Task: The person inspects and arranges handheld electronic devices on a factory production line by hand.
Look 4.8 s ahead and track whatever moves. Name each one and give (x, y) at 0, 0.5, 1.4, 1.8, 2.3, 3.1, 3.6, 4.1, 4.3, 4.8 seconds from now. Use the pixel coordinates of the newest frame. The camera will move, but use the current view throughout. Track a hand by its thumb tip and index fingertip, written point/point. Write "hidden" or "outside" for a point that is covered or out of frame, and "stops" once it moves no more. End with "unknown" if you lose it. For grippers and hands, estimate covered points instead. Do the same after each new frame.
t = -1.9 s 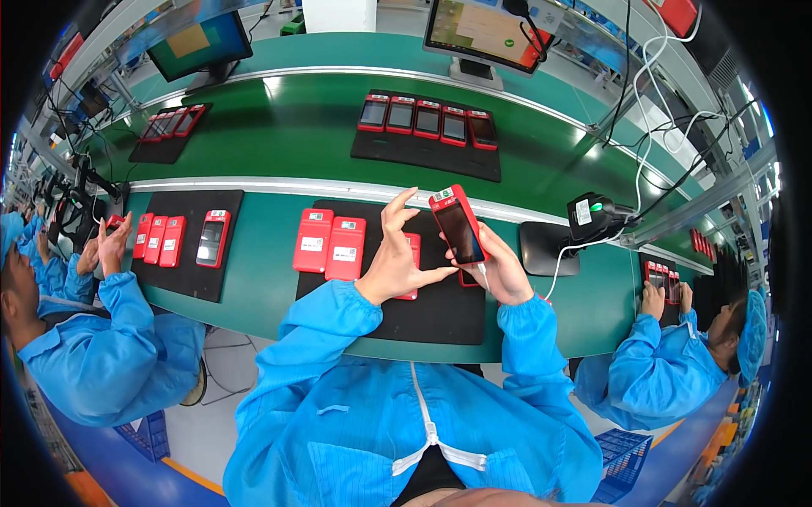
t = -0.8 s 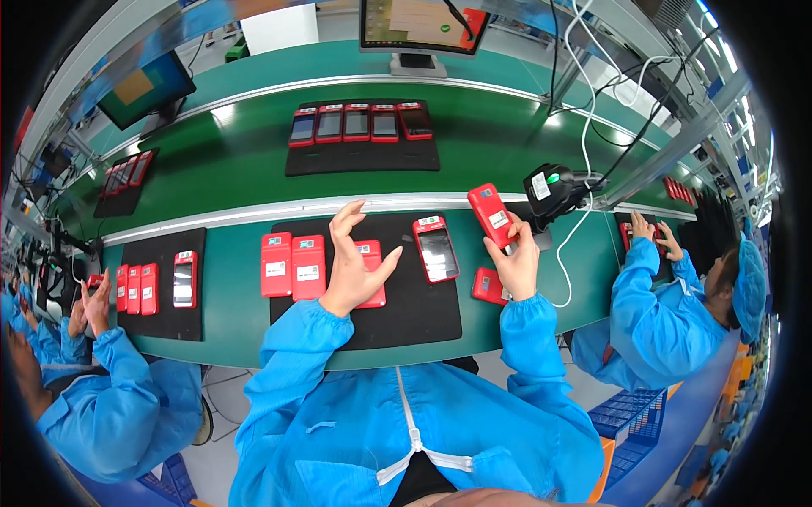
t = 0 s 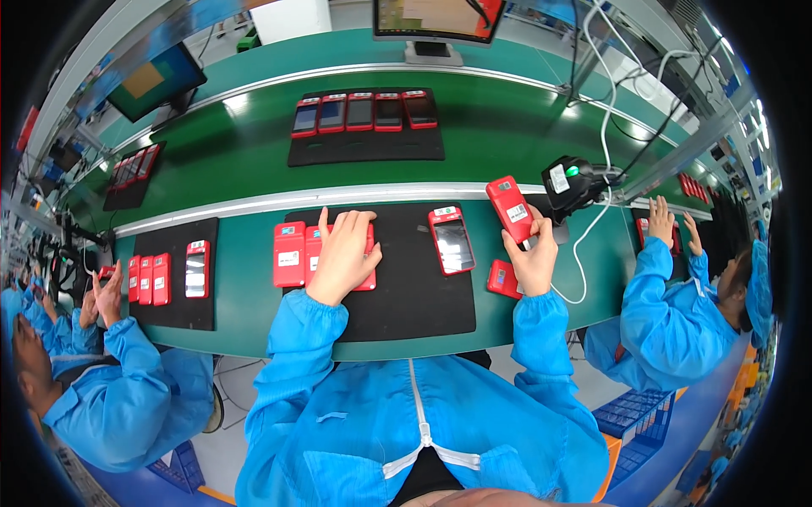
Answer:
red handheld device: (511, 210) (420, 236) (401, 226) (401, 225) (399, 222) (399, 223) (392, 217) (405, 250) (409, 241) (409, 241)
red handheld device: (452, 241) (452, 241) (452, 241) (452, 241) (452, 241) (452, 241) (452, 241) (452, 241) (452, 241) (476, 226)
white USB cable: (577, 246) (553, 223) (547, 214) (545, 214) (545, 213) (544, 212) (543, 213) (551, 216) (550, 215) (559, 222)
left hand: (375, 245)/(372, 218) (375, 228)/(380, 207) (392, 234)/(371, 201) (388, 228)/(371, 197) (384, 224)/(371, 196) unknown
right hand: (506, 233)/(532, 232) (433, 259)/(462, 241) (422, 249)/(439, 239) (423, 252)/(439, 243) (422, 252)/(437, 242) (421, 256)/(437, 240) (427, 256)/(437, 221) (479, 206)/(480, 198) (491, 201)/(487, 194) (492, 224)/(492, 230)

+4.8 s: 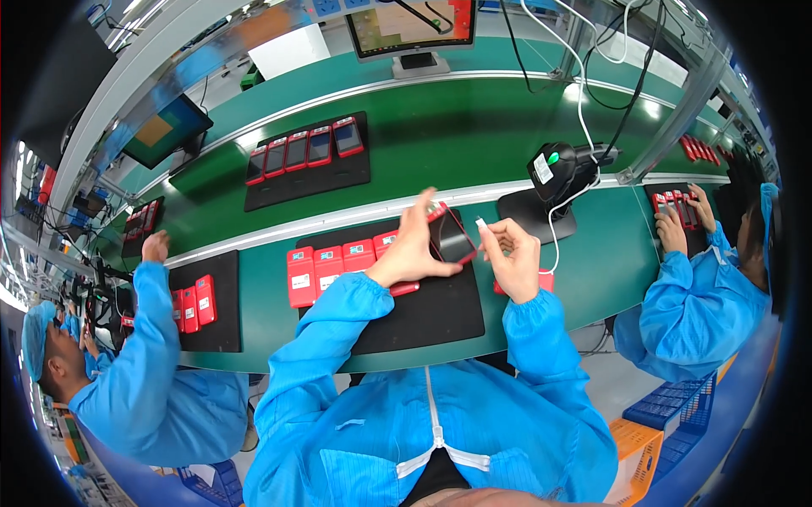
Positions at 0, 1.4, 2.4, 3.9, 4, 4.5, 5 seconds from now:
red handheld device: (449, 234) (416, 236) (431, 229) (543, 199) (545, 198) (502, 226) (486, 237)
red handheld device: (256, 165) (256, 165) (256, 165) (240, 172) (248, 169) (319, 131) (371, 121)
black slotted mat with red devices: (307, 161) (307, 161) (307, 161) (285, 163) (294, 162) (372, 135) (430, 130)
white USB cable: (552, 215) (552, 218) (555, 215) (585, 227) stops
left hand: (457, 266)/(427, 190) (463, 271)/(419, 191) (467, 271)/(435, 193) (282, 183)/(283, 183) (291, 181)/(293, 181) (382, 154)/(371, 154) (454, 146)/(426, 136)
right hand: (482, 228)/(483, 234) (477, 224)/(448, 227) (480, 223)/(448, 225) (518, 225)/(546, 213) (518, 225)/(546, 214) (488, 256)/(515, 235) (497, 244)/(522, 228)

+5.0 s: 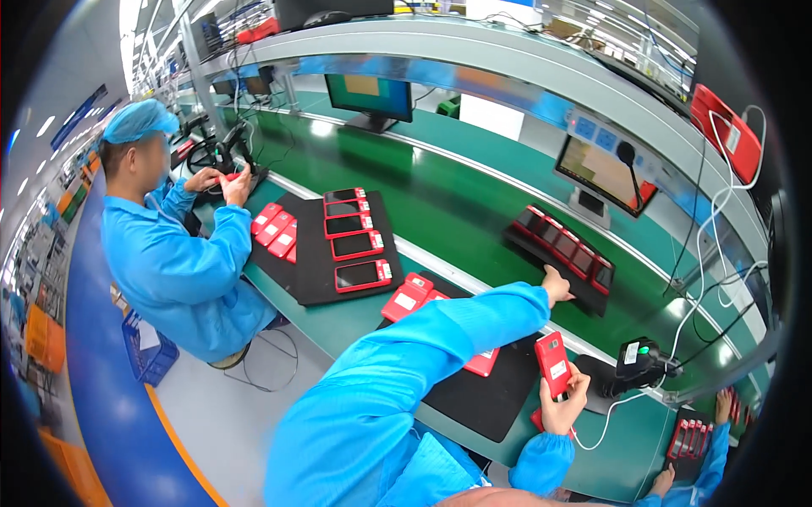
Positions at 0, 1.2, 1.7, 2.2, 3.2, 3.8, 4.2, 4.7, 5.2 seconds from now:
red handheld device: (483, 359) (483, 359) (483, 359) (483, 359) (483, 359) (483, 359) (483, 359) (495, 339) (491, 248)
red handheld device: (553, 364) (507, 350) (505, 352) (504, 351) (510, 369) (511, 370) (514, 368) (515, 361) (512, 274)
red handheld device: (527, 221) (487, 196) stops
black mat with red devices: (472, 368) (472, 368) (472, 368) (472, 368) (472, 368) (472, 368) (457, 357) (461, 341) (460, 253)
black slotted mat with red devices: (561, 260) (522, 235) stops
white USB cable: (612, 408) (609, 393) (608, 391) (608, 392) (611, 390) (613, 392) (617, 389) (614, 384) (603, 356)
left hand: (566, 285)/(551, 262) (498, 363)/(510, 323) (497, 363)/(510, 323) (496, 362)/(509, 321) (499, 377)/(519, 335) (395, 315)/(380, 288) (397, 297)/(398, 296) (427, 278)/(431, 271) (438, 194)/(442, 194)
right hand: (544, 380)/(570, 381) (505, 377)/(530, 379) (506, 380)/(523, 386) (506, 382)/(520, 383) (502, 393)/(532, 365) (536, 360)/(547, 370) (522, 372)/(543, 376) (521, 363)/(555, 357) (522, 292)/(551, 271)

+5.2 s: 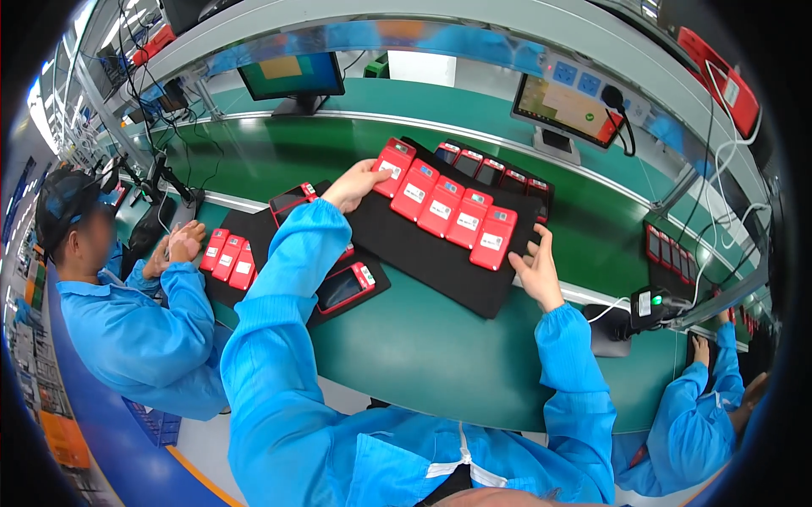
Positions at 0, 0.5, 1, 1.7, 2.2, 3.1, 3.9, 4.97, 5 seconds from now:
red handheld device: (468, 218) (419, 161) (391, 147) (396, 140) (402, 141) (388, 154) stops
red handheld device: (494, 237) (438, 169) (406, 154) (409, 139) (420, 138) (410, 163) stops
red handheld device: (445, 155) (445, 155) (445, 155) (445, 155) (425, 154) (447, 235) (410, 311) (423, 306) (423, 306)
black mat with red devices: (434, 229) (401, 176) (373, 159) (374, 147) (378, 148) (378, 166) stops
black slotted mat with red devices: (497, 177) (497, 177) (497, 177) (463, 189) (458, 186) (495, 266) (468, 341) (484, 343) (484, 343)
white USB cable: (612, 308) (600, 330) stops
left hand: (393, 170)/(396, 168) (365, 141)/(356, 133) (382, 202)/(370, 153) (386, 177)/(399, 171) (375, 170)/(391, 159) (433, 211)/(427, 218) (400, 299)/(393, 280) (414, 325)/(398, 282) (415, 325)/(399, 282)
right hand: (509, 254)/(533, 225) (460, 178)/(476, 156) (425, 165)/(441, 148) (529, 213)/(534, 207) (509, 212)/(524, 197) (554, 286)/(566, 255) (555, 364)/(558, 344) (565, 394)/(582, 362) (564, 396)/(583, 364)

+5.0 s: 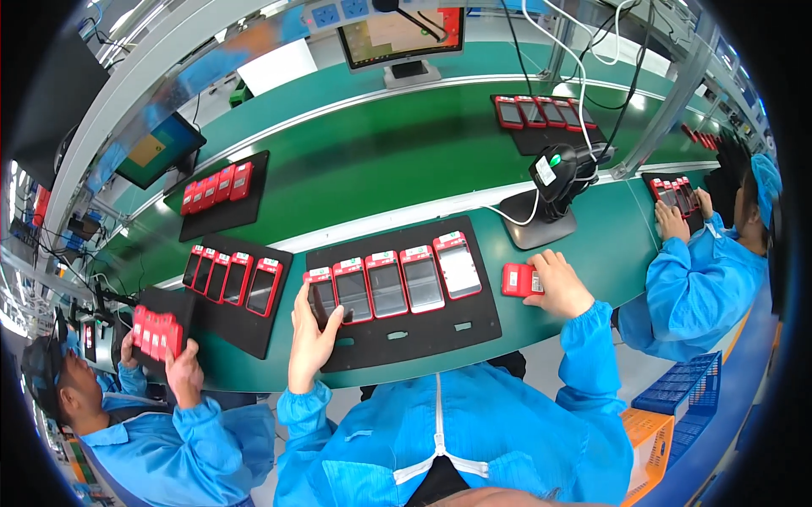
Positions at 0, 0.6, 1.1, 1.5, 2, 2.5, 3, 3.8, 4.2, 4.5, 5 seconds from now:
red handheld device: (524, 280) (423, 268) (376, 266) (362, 261) (370, 243) (342, 249) (341, 249) (335, 252) (338, 254) (403, 270) (515, 273)
white USB cable: (527, 223) (527, 223) (527, 223) (527, 223) (527, 223) (541, 210) (539, 206) (540, 202) (535, 213) (531, 226) (588, 233)
left hand: (337, 310)/(304, 280) (397, 256)/(423, 251) (390, 252)/(377, 231) (362, 244)/(361, 237) (375, 251)/(371, 227) (351, 245)/(360, 218) (319, 236)/(352, 214) (305, 242)/(334, 207) (320, 247)/(334, 208) (413, 289)/(386, 226) (404, 298)/(394, 262)
right hand: (530, 303)/(532, 263) (442, 284)/(435, 238) (415, 281)/(398, 258) (396, 294)/(381, 249) (417, 247)/(418, 186) (479, 212)/(477, 202) (454, 215)/(456, 209) (451, 215)/(456, 211) (441, 215)/(450, 209) (420, 302)/(435, 254) (526, 293)/(536, 261)

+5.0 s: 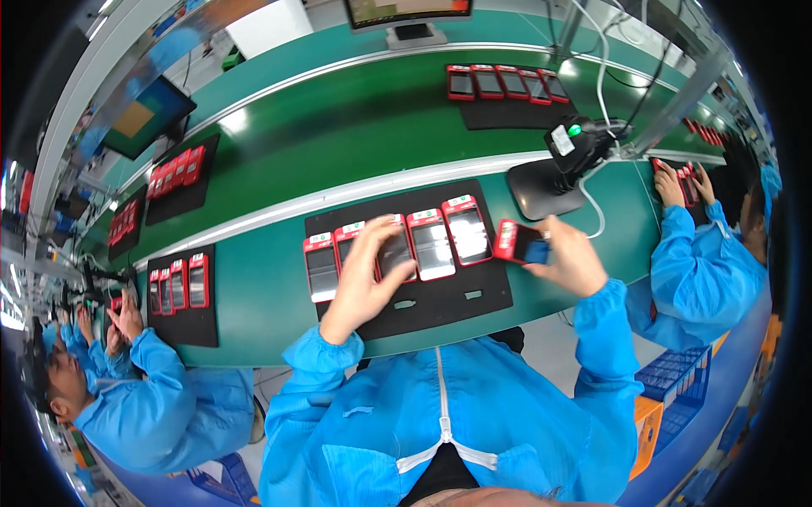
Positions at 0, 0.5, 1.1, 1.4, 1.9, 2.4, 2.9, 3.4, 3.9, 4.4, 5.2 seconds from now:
red handheld device: (524, 245) (545, 236) stops
red handheld device: (321, 267) (325, 265) (306, 247) (328, 232) (387, 219) (390, 223) (429, 218) (481, 207) (532, 180) (534, 178) (547, 181)
white USB cable: (596, 209) (608, 193) (572, 195) (556, 191) (555, 199) (552, 197) (562, 196) (581, 204) (602, 203) (603, 201) (608, 216)
left hand: (406, 267)/(396, 228) (342, 287)/(312, 240) (316, 254)/(286, 211) (325, 225)/(313, 195) (381, 203)/(356, 192) (396, 208)/(357, 196) (395, 198)/(396, 179) (378, 195)/(379, 173) (316, 201)/(317, 194) (326, 202)/(326, 196) (317, 200)/(317, 194)
right hand: (531, 266)/(543, 233) (551, 251)/(563, 220) (494, 265)/(483, 261) (435, 273)/(434, 264) (427, 257)/(431, 253) (432, 256)/(438, 253) (464, 223)/(440, 224) (490, 235)/(502, 220) (526, 208)/(544, 191) (529, 207)/(549, 199) (517, 203)/(538, 176)

